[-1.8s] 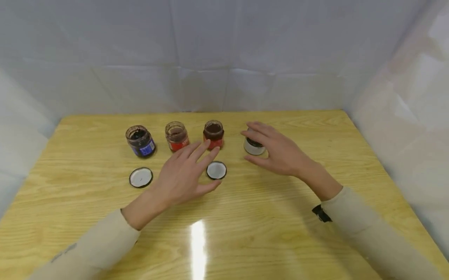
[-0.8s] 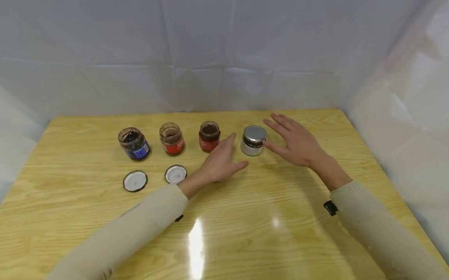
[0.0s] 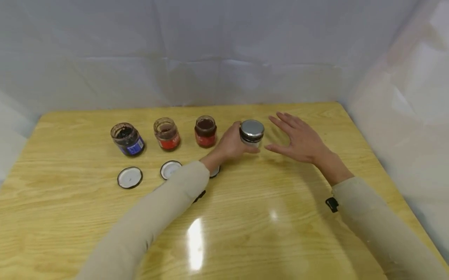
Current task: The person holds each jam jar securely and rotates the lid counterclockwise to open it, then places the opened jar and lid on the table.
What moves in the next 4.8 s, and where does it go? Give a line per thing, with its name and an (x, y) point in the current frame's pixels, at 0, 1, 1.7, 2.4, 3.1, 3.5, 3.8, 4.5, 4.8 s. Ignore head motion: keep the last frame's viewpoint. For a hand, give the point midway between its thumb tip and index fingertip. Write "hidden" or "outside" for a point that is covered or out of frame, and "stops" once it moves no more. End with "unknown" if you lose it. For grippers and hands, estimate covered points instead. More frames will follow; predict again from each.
dark jam jar with white label: (250, 136) (251, 136) (251, 136) (249, 135) (247, 136) (226, 149) (209, 161) (197, 181) (194, 184)
silver metal jar lid: (252, 128) (253, 127) (253, 128) (250, 126) (250, 128) (229, 137) (214, 151) (216, 173) (214, 175)
left hand: (245, 136) (244, 137) (244, 136) (243, 133) (242, 136) (222, 146) (206, 160) (202, 179) (200, 183)

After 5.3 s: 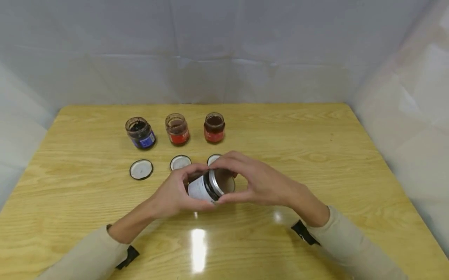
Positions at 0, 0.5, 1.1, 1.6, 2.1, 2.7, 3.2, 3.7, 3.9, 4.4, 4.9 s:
silver metal jar lid: (223, 181) (221, 180) (221, 179) (221, 185) (222, 189) stops

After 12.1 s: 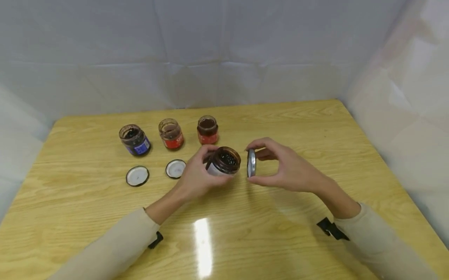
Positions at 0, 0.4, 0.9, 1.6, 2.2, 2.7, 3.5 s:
dark jam jar with white label: (222, 164) (233, 153) (238, 143) (245, 135) stops
silver metal jar lid: (251, 164) (259, 162) (265, 160) (266, 142) (266, 138) (269, 137) (265, 147)
left hand: (221, 161) (232, 150) (236, 141) (241, 132) (242, 131) (243, 121) (237, 155)
right hand: (242, 163) (249, 162) (256, 161) (257, 142) (258, 139) (262, 135) (258, 146)

